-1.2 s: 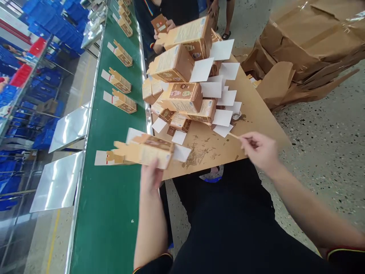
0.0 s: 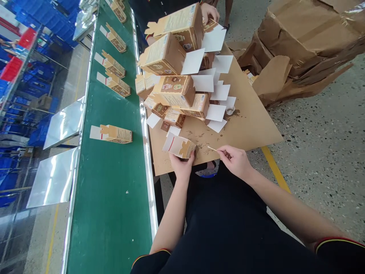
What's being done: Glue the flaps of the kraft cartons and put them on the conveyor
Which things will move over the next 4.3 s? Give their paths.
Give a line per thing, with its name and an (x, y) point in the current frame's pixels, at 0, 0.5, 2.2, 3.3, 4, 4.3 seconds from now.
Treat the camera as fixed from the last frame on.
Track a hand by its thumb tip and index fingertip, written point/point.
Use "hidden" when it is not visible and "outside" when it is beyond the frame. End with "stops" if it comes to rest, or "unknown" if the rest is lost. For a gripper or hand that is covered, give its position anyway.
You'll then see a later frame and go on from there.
thin glue swab: (214, 149) (222, 144) (243, 109) (202, 153) (212, 151) (219, 145)
printed kraft carton: (180, 146) (110, 176) (102, 104) stops
printed kraft carton: (158, 108) (158, 108) (155, 152) (168, 154) (109, 172) (101, 152)
left hand: (193, 151)/(176, 144) (129, 168)/(110, 175) (154, 153)/(153, 150) (186, 156)/(165, 151) (138, 160)/(117, 165) (122, 172)/(90, 185)
right hand: (218, 151)/(217, 156) (224, 146)/(225, 149) (247, 112)/(247, 115) (206, 154)/(205, 159) (216, 153)/(216, 157) (224, 147)/(224, 152)

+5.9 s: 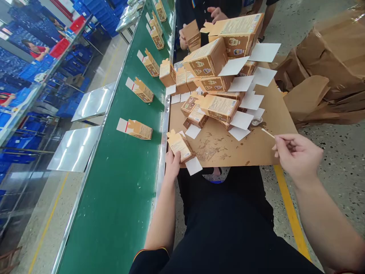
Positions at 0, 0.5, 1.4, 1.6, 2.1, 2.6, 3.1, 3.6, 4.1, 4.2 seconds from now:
thin glue swab: (269, 134) (209, 158) (226, 154) (225, 157) (235, 150) (252, 150) (269, 143) (260, 121) (264, 128) (241, 143)
printed kraft carton: (179, 148) (180, 143) (197, 149) (195, 149) (129, 153) (135, 132) stops
printed kraft carton: (189, 106) (189, 106) (189, 106) (189, 106) (189, 106) (189, 106) (189, 106) (178, 143) (172, 146) (173, 147)
right hand: (272, 140)/(270, 143) (211, 159)/(210, 165) (230, 157)/(229, 161) (231, 159)/(230, 164) (239, 153)/(239, 157) (255, 153)/(255, 156) (272, 147)/(273, 151) (265, 124)/(264, 126) (265, 134)/(263, 135) (245, 146)/(243, 148)

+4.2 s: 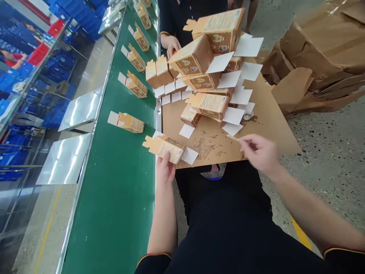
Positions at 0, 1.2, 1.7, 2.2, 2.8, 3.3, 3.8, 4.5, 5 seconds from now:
thin glue swab: (234, 139) (217, 158) (224, 155) (236, 146) (254, 118) (255, 121) (201, 159) (210, 163) (218, 164)
printed kraft carton: (167, 148) (186, 154) (146, 166) (139, 86) stops
printed kraft carton: (191, 115) (191, 115) (191, 115) (191, 115) (190, 120) (155, 145) (172, 144) (176, 149) (148, 158)
left hand: (168, 151)/(165, 144) (194, 156)/(175, 153) (162, 160)/(142, 162) (132, 165)/(107, 172) (189, 118)/(187, 121) (160, 149)/(157, 143) (179, 146)/(175, 141) (186, 152)/(165, 148) (167, 154)/(149, 158)
right hand: (239, 141)/(236, 144) (222, 160)/(222, 166) (226, 157)/(226, 162) (243, 149)/(239, 153) (257, 119)/(257, 124) (259, 125)/(258, 130) (202, 159)/(202, 164) (215, 165)/(214, 171) (224, 167)/(222, 172)

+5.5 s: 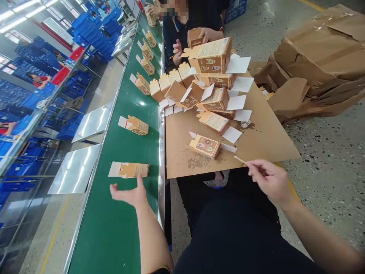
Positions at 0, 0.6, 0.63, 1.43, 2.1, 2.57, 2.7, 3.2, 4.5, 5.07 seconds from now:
thin glue swab: (241, 161) (253, 125) (252, 126) (249, 129) (213, 161) (227, 166) (226, 168) (230, 161) (251, 133) (224, 159)
printed kraft carton: (205, 145) (190, 148) (186, 148) (186, 148) (186, 148) (197, 155) (198, 155) (134, 168) (145, 128) (145, 128)
printed kraft carton: (216, 122) (216, 122) (216, 122) (216, 122) (216, 122) (216, 122) (216, 122) (216, 122) (208, 138) (190, 146)
left hand: (141, 174)/(117, 181) (199, 158)/(204, 151) (196, 158)/(202, 153) unknown
right hand: (249, 164)/(246, 168) (258, 128)/(256, 131) (257, 128)/(255, 131) (252, 134)/(250, 137) (217, 164)/(215, 169) (234, 169)/(232, 174) (232, 170)/(230, 176) (236, 163)/(234, 168) (253, 135)/(255, 140) (230, 162)/(228, 166)

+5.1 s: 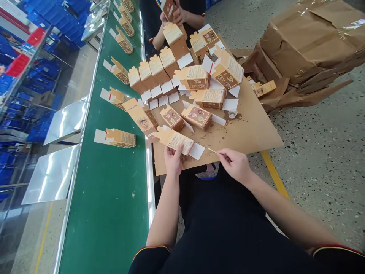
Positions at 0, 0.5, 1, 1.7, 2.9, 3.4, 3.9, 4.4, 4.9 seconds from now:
thin glue swab: (213, 151) (211, 150) (221, 151) (227, 146) (238, 129) (236, 114) (196, 163) (207, 155) (216, 162)
printed kraft carton: (176, 141) (179, 142) (192, 146) (109, 96) stops
printed kraft carton: (140, 116) (140, 116) (140, 116) (140, 116) (158, 145) (149, 147) (164, 150) (175, 154) (180, 154)
left hand: (181, 144)/(173, 139) (189, 148)/(174, 141) (199, 153)/(180, 147) (122, 172)/(93, 179) (157, 142)/(143, 136) (152, 149)/(150, 141) (174, 153)/(163, 144) (189, 158)/(169, 154) (192, 156)/(173, 153)
right hand: (219, 153)/(217, 157) (215, 153)/(214, 157) (226, 153)/(224, 158) (233, 149)/(231, 153) (244, 131)/(242, 135) (236, 114)/(239, 120) (199, 165)/(199, 171) (212, 158)/(211, 163) (220, 165)/(219, 169)

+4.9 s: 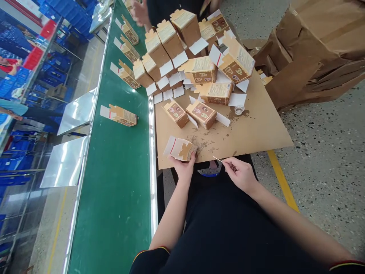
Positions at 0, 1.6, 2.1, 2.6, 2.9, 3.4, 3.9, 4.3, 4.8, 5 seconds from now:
thin glue swab: (218, 160) (258, 118) (241, 111) (244, 117) (201, 152) (201, 148) (215, 155) (223, 152) (249, 141) (252, 128)
printed kraft carton: (182, 149) (118, 103) stops
printed kraft carton: (177, 113) (177, 111) (156, 135) (169, 139) (167, 136) (171, 140) (180, 145) (126, 158) (118, 158) (118, 158)
left hand: (195, 152)/(176, 148) (182, 108)/(172, 104) (166, 140)/(147, 127) (163, 139)/(164, 137) (175, 140)/(169, 135) (184, 145)/(169, 137) (193, 149)/(177, 143) (145, 152)/(122, 154) (144, 159)/(123, 159) (211, 130)/(208, 112)
right hand: (223, 162)/(221, 167) (261, 122)/(260, 126) (244, 113)/(243, 117) (249, 122)/(249, 125) (207, 156)/(206, 160) (206, 151)/(206, 155) (220, 158)/(220, 163) (228, 155)/(226, 160) (254, 145)/(250, 150) (257, 131)/(255, 137)

